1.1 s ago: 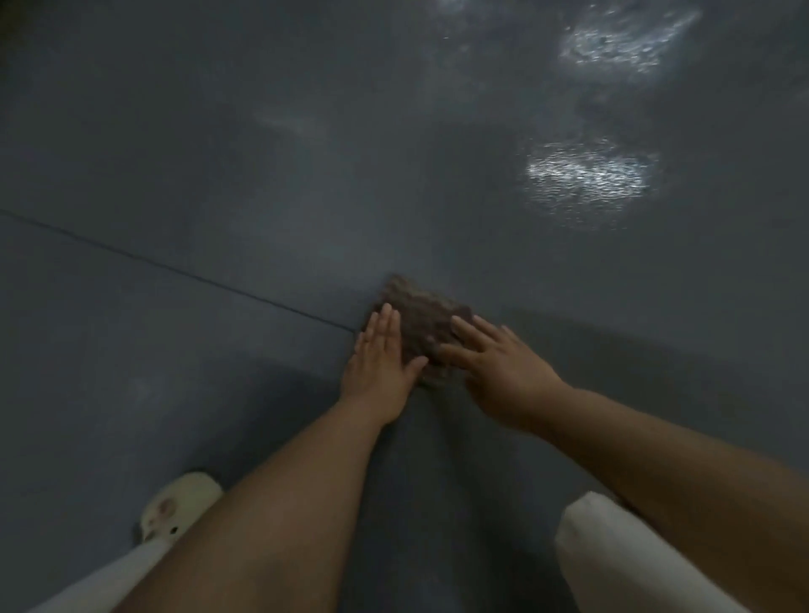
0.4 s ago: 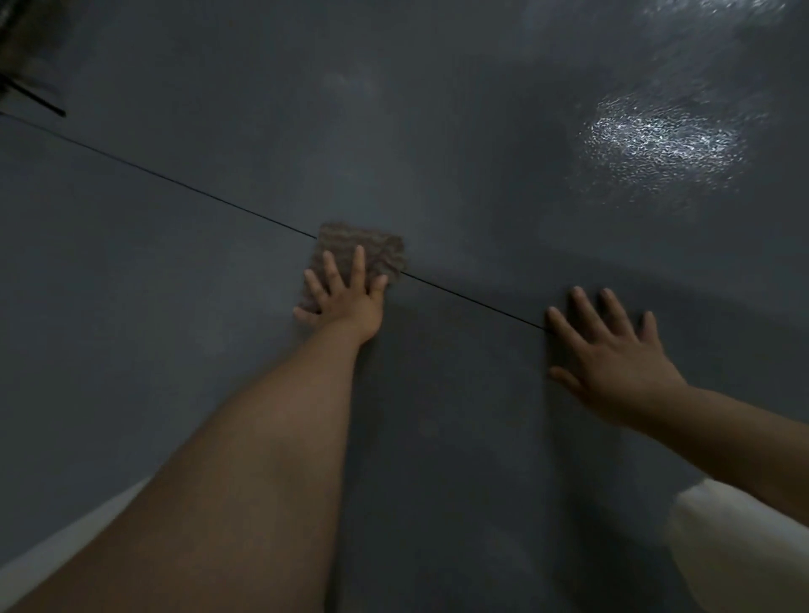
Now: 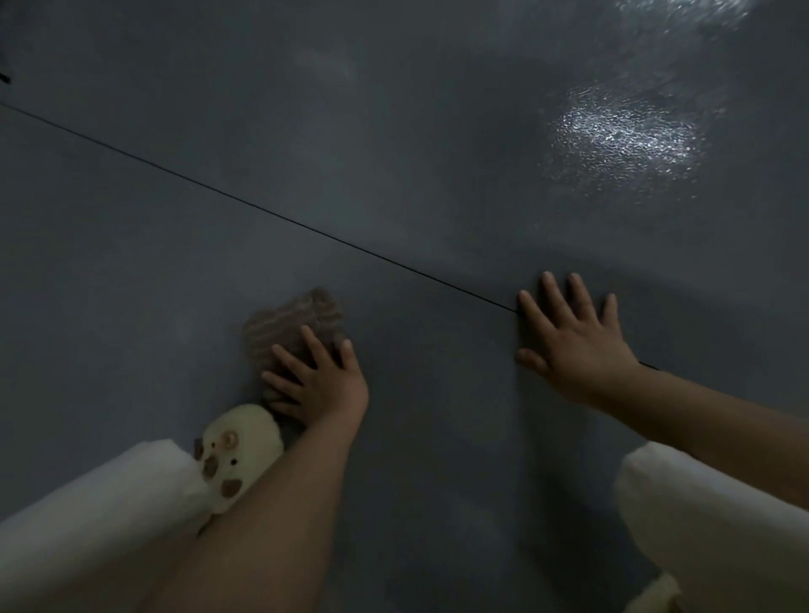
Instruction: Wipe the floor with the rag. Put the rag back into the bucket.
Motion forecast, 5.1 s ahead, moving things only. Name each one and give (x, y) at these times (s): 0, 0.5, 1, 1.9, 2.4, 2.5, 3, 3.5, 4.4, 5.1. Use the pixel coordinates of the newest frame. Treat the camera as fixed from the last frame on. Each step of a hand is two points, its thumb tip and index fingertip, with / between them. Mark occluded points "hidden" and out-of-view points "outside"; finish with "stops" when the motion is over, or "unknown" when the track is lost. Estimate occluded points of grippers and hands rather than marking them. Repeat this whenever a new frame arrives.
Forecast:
brown rag: (296, 344) (488, 359) (685, 409) (684, 440) (769, 506) outside outside outside hidden hidden
left hand: (341, 339)/(301, 325) (492, 385)/(496, 340) (705, 462)/(695, 399) (617, 523)/(613, 457) (643, 544)/(645, 469) (672, 558)/(684, 487) (676, 574)/(692, 496) outside unknown
right hand: (514, 347)/(522, 286) (587, 372)/(571, 321) (735, 415)/(739, 366) (684, 483)/(671, 422) (740, 546)/(729, 477) outside (799, 600)/outside outside unknown

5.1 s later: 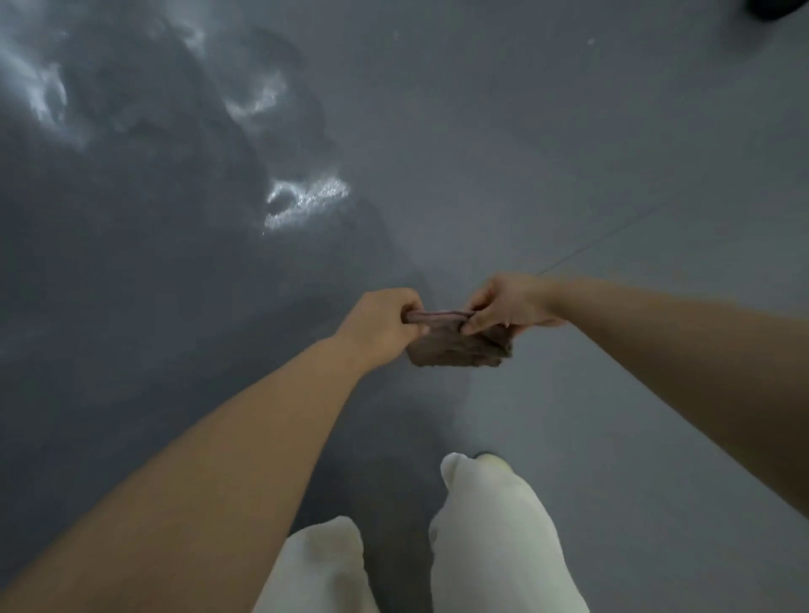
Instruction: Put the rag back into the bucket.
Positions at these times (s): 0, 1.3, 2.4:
brown rag: (458, 339) outside outside
left hand: (429, 322)/(421, 319) outside outside
right hand: (461, 333)/(460, 331) outside outside

